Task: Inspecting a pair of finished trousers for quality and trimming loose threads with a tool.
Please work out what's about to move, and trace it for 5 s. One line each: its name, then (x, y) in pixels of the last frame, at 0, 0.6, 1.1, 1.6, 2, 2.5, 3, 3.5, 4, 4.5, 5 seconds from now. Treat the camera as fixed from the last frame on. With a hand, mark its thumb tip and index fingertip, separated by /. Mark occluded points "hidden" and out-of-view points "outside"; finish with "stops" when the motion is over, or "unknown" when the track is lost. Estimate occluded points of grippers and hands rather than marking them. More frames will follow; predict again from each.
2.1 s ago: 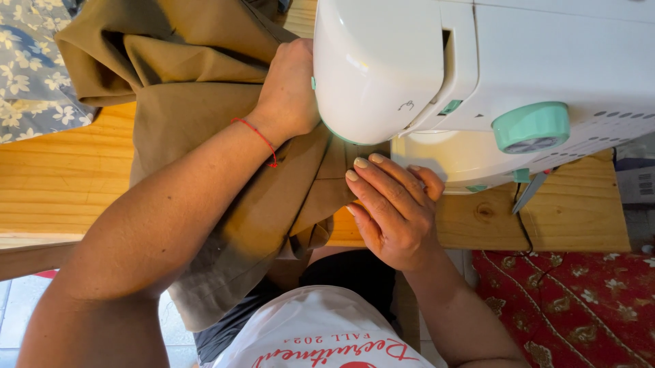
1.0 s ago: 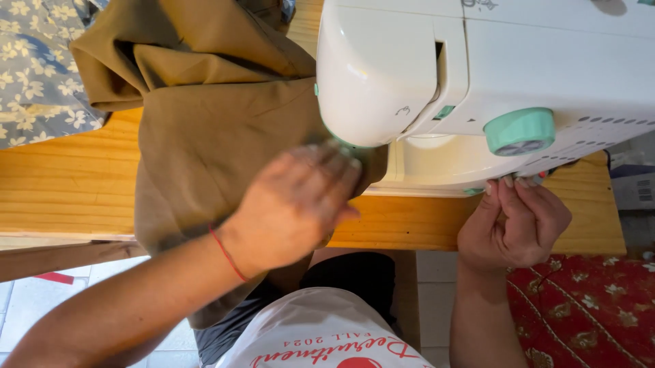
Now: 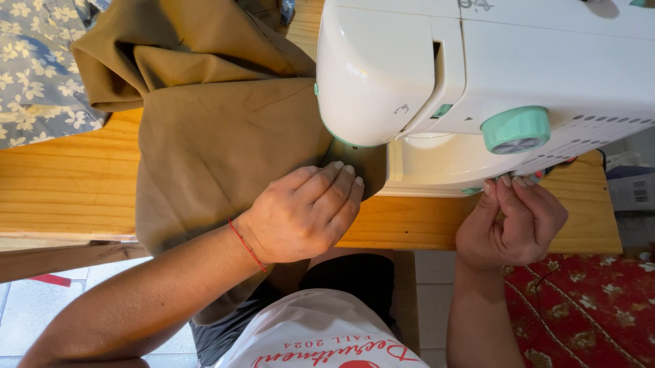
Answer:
brown trousers: (227, 133) (210, 127) (217, 123) (219, 109) (220, 106) (209, 112) (223, 181) (177, 197) (148, 155) (169, 168) (217, 146)
left hand: (352, 192)/(357, 183) (313, 90)/(314, 87) (331, 88)/(335, 93) (318, 93)/(315, 97) (319, 97)/(313, 100) (311, 101)/(339, 99) (258, 123)/(243, 139) (175, 168)/(181, 185) (197, 178)/(208, 195) (184, 175)/(203, 190) (250, 196)/(248, 164)
right hand: (495, 181)/(503, 182) (427, 163)/(415, 143) (433, 110)/(442, 74) (465, 191)/(467, 184) outside/(629, 98) outside (523, 205)/(509, 212) (276, 179)/(247, 155) (222, 179)/(210, 181) (283, 220)/(284, 228) (391, 266)/(388, 253)

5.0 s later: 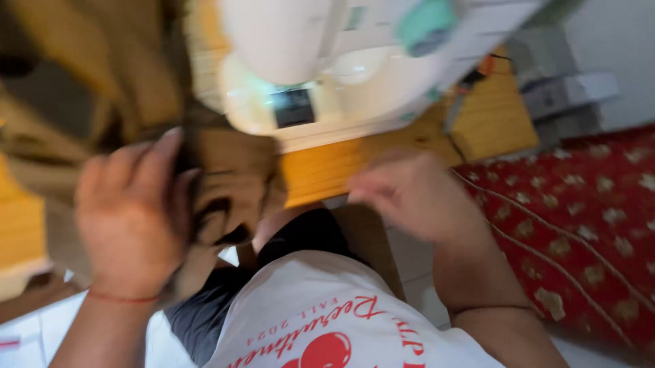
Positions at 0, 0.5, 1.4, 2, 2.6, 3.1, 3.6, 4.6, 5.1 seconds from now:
brown trousers: (133, 118) (125, 124) (125, 201) stops
scissors with red and black handles: (466, 87) (465, 84) (305, 231) (307, 227) (310, 228) (303, 228) (291, 233) (297, 245) (289, 242)
left hand: (190, 166)/(177, 131) (177, 171)/(172, 149) (201, 268)/(211, 262) (201, 269)/(213, 266) (200, 271)/(213, 267) (199, 268)/(209, 273) stops
right hand: (351, 196)/(346, 186) (466, 111)/(450, 96) (264, 237)/(279, 245) (265, 231)/(278, 239) (267, 234)/(279, 239) (258, 236)/(273, 242) (239, 239)/(265, 252) (238, 246)/(265, 257) (231, 243)/(258, 260)

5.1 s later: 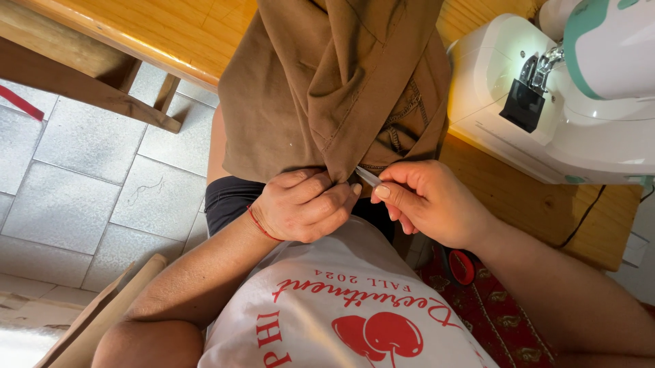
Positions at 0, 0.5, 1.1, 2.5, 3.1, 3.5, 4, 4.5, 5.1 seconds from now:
brown trousers: (335, 87) (340, 87) (346, 56) (334, 71) (340, 65) (345, 63) (345, 58) (351, 61) (346, 59)
scissors with red and black handles: (414, 217) (438, 211) (443, 191) (503, 237) (438, 186) (446, 195) (449, 196) (458, 187) (458, 176)
left hand: (353, 194)/(348, 200) (358, 188)/(354, 186) (372, 116)/(379, 105) (371, 139)/(370, 154) (381, 112)/(390, 109) (414, 128)/(420, 102) (406, 120)/(395, 125) (415, 126)/(407, 131) (416, 132)/(407, 139)
right hand: (377, 185)/(388, 215) (414, 183)/(417, 213) (424, 146)/(443, 175) (557, 215)/(639, 130) (442, 157)/(417, 148) (453, 164)/(426, 156) (455, 164)/(431, 168) (437, 158)/(430, 160) (433, 145)/(433, 148)

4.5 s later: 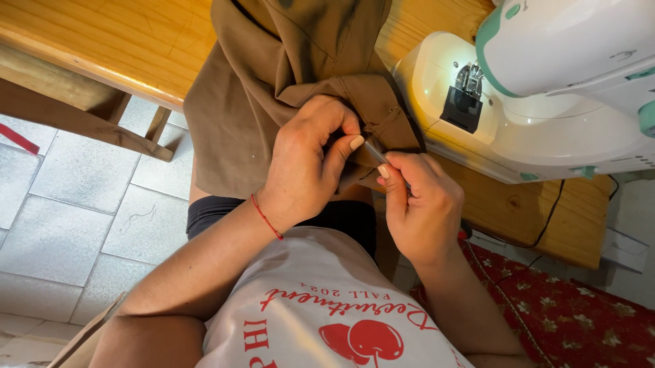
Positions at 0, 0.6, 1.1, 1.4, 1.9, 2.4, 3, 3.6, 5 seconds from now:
brown trousers: (297, 77) (293, 75) (294, 70) (299, 65) (298, 74) (297, 71) (295, 72) (293, 70) (327, 100)
scissors with red and black handles: (411, 186) (411, 176) (415, 174) (433, 170) (425, 172) (431, 159) (424, 165) (424, 160) (448, 185)
left hand: (361, 130)/(353, 135) (364, 136)/(355, 143) (330, 113)/(330, 120) (342, 114)/(332, 82) (357, 126)/(376, 122) (358, 120)/(356, 128) (360, 114)/(359, 121) (359, 115)/(357, 123) (312, 19)/(316, 25)
right hand: (390, 161)/(385, 163) (386, 149)/(386, 152) (410, 151)/(398, 148) (405, 145)/(432, 110) (400, 133)/(410, 148) (425, 137)/(462, 80) (385, 133)/(390, 140) (386, 125)/(387, 128) (425, 147)/(428, 156)

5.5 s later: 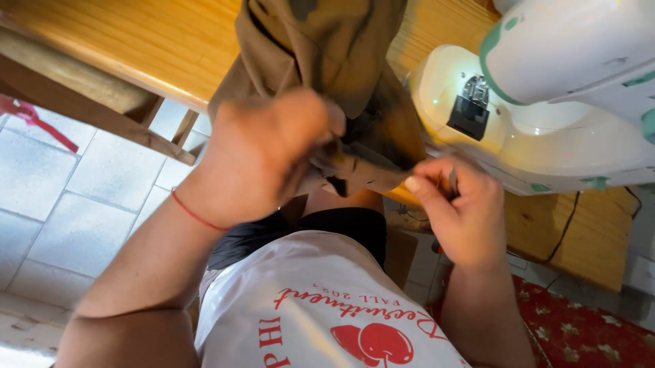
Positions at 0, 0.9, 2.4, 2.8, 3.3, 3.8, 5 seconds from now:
brown trousers: (327, 82) (285, 126) (309, 125) (307, 122) (304, 120) (302, 118) (318, 115)
scissors with red and black handles: (450, 199) (377, 222) (394, 219) (392, 221) (400, 213) (394, 209) (595, 213)
left hand: (332, 157)/(337, 130) (271, 223)/(293, 233) (291, 198)/(294, 199) (290, 196)/(293, 205) (294, 198)/(298, 207) (296, 202)/(300, 211) (323, 224)/(332, 214)
right hand: (414, 179)/(418, 186) (332, 237)/(303, 218) (347, 211)/(339, 153) (339, 211)/(323, 169) (330, 198)/(330, 200) (326, 194)/(327, 196) (584, 243)/(570, 233)

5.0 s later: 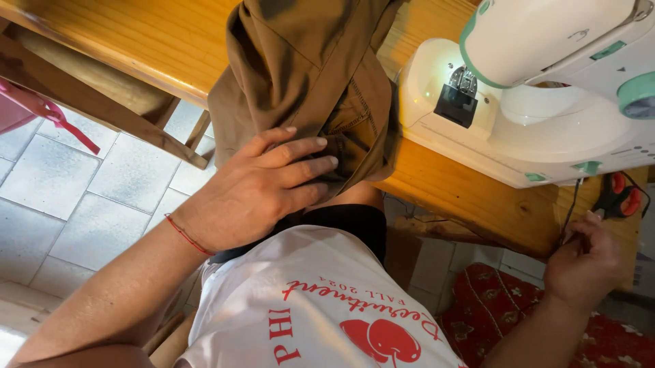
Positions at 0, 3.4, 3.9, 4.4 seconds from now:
brown trousers: (307, 92) outside outside hidden
scissors with red and black handles: (604, 208) outside hidden hidden

